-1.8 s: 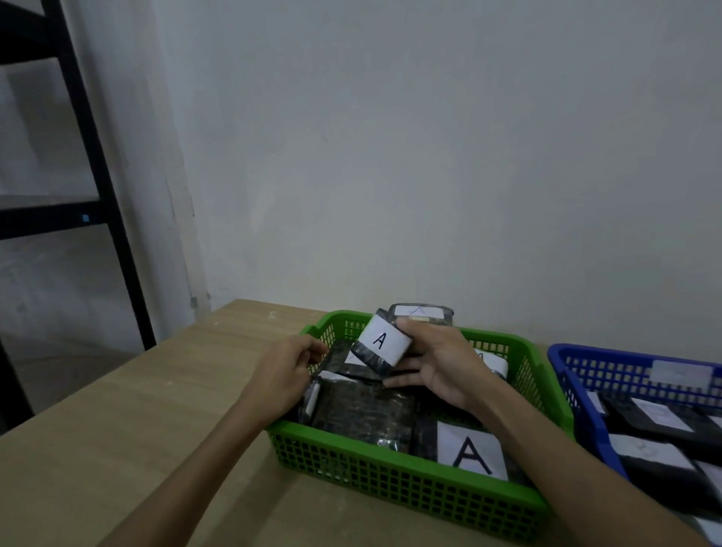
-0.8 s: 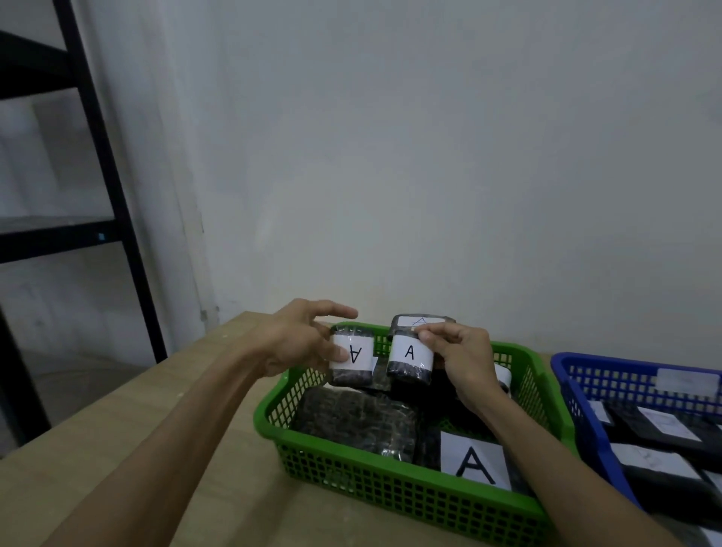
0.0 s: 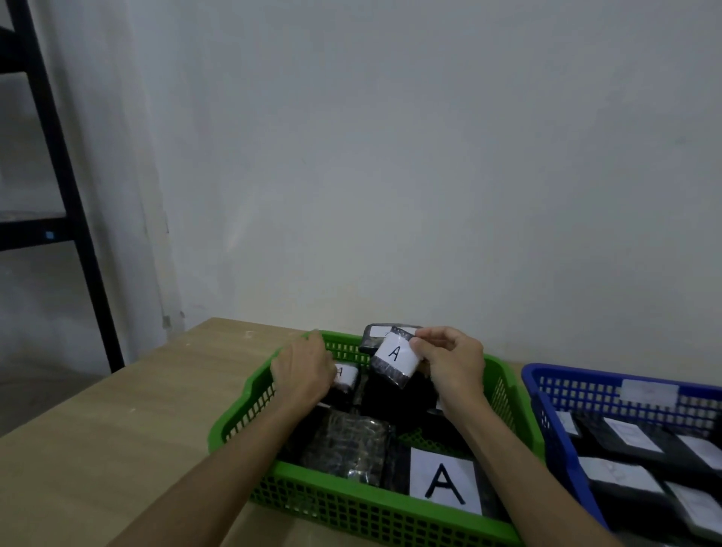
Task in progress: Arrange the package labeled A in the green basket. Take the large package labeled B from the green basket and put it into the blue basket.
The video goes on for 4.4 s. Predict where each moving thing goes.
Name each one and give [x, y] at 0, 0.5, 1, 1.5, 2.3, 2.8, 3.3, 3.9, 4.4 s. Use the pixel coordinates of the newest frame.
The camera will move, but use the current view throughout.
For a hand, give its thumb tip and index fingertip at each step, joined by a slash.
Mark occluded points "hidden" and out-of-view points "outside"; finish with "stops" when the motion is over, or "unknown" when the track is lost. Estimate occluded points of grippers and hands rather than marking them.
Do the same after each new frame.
small black package with black A label: [396, 356] [460, 342] [452, 370] [447, 366] hidden hidden hidden [456, 368] [456, 368]
large flat package labeled B: [342, 445] [342, 445] [342, 445] [342, 445] [326, 372] [353, 382] [397, 393] [657, 366] [664, 395]
left hand: [325, 352]/[319, 350] [346, 358]/[346, 350] [346, 356]/[346, 360] [350, 358]/[357, 355] [305, 374]/[297, 351] [305, 351]/[326, 349] [365, 389]/[370, 376] [581, 360]/[543, 302] [596, 403]/[582, 373]
right hand: [409, 343]/[413, 338] [477, 326]/[474, 317] [465, 344]/[480, 344] [458, 341]/[462, 346] [389, 356]/[387, 372] [390, 367]/[392, 355] [412, 340]/[443, 339] [652, 392]/[635, 345] [669, 394]/[671, 372]

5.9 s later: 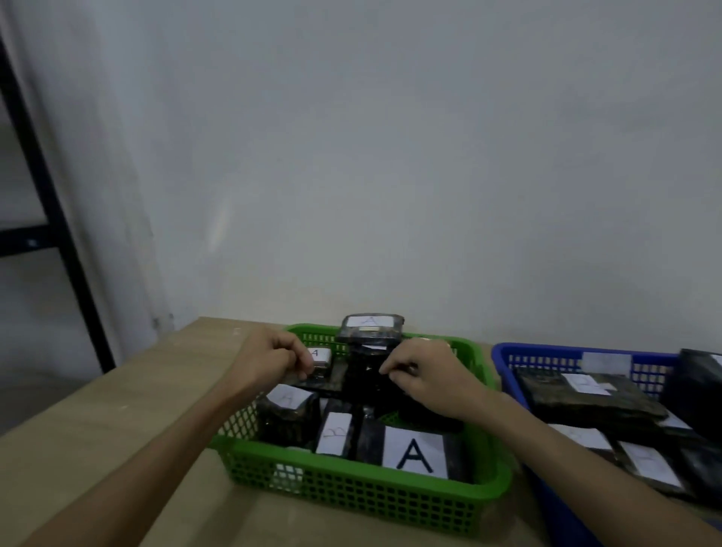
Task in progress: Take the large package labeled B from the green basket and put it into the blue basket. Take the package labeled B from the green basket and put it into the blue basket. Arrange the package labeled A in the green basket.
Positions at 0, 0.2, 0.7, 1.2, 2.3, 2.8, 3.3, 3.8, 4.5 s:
narrow black package labeled B: [335, 432] [335, 432] [335, 432] [346, 402] [613, 378] [683, 439] [659, 490] [658, 506] hidden
left hand: [281, 365]/[307, 370] [262, 374]/[289, 374] [346, 407]/[327, 391] [368, 392]/[354, 358] [513, 358]/[521, 338] [534, 377]/[542, 371] [534, 378]/[544, 378] [534, 380]/[544, 383] [322, 373]/[324, 381]
right hand: [393, 370]/[379, 370] [385, 401]/[371, 406] [389, 398]/[376, 400] [380, 406]/[377, 396] [650, 375]/[634, 347] outside/[703, 405] [711, 493]/[704, 467] [697, 485]/[671, 468] [414, 391]/[412, 388]

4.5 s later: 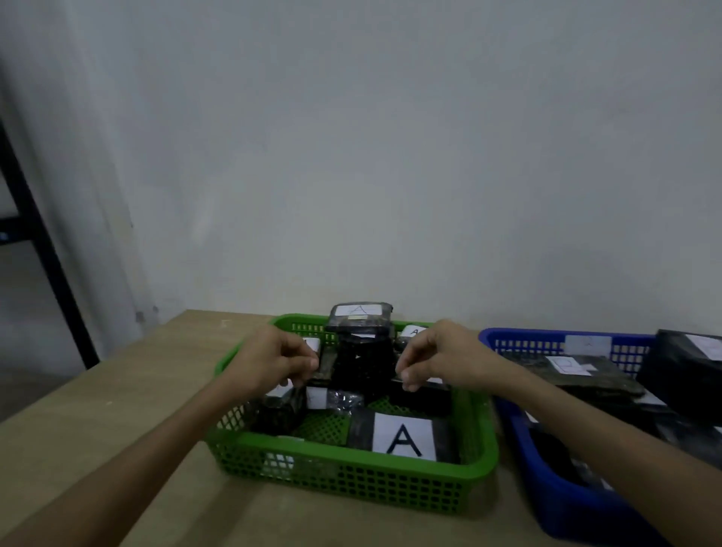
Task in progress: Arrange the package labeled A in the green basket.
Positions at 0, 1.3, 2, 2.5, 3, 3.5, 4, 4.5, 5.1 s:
small black package with black A label: [413, 334] [413, 334] [413, 334] [413, 334] [415, 338] [406, 346] [396, 353] [339, 378] [333, 418]
boxy black package with red A label: [278, 404] [283, 395] [291, 386] stops
flat dark package with blue A label: [359, 317] [359, 317] [362, 316] [292, 330] [394, 436] stops
left hand: [311, 362]/[313, 370] [274, 427]/[288, 382] [354, 309]/[338, 323] [277, 320]/[268, 313] [374, 434]/[357, 425] [367, 348]/[353, 357] [378, 344]/[364, 342] [331, 364]/[325, 353] [324, 384]/[327, 383]
right hand: [403, 377]/[401, 374] [363, 429]/[361, 408] [357, 421]/[360, 404] [380, 356]/[377, 354] [414, 371]/[415, 332] [390, 371]/[421, 339] [373, 379]/[401, 342] [364, 414]/[368, 375] [365, 418]/[377, 411]

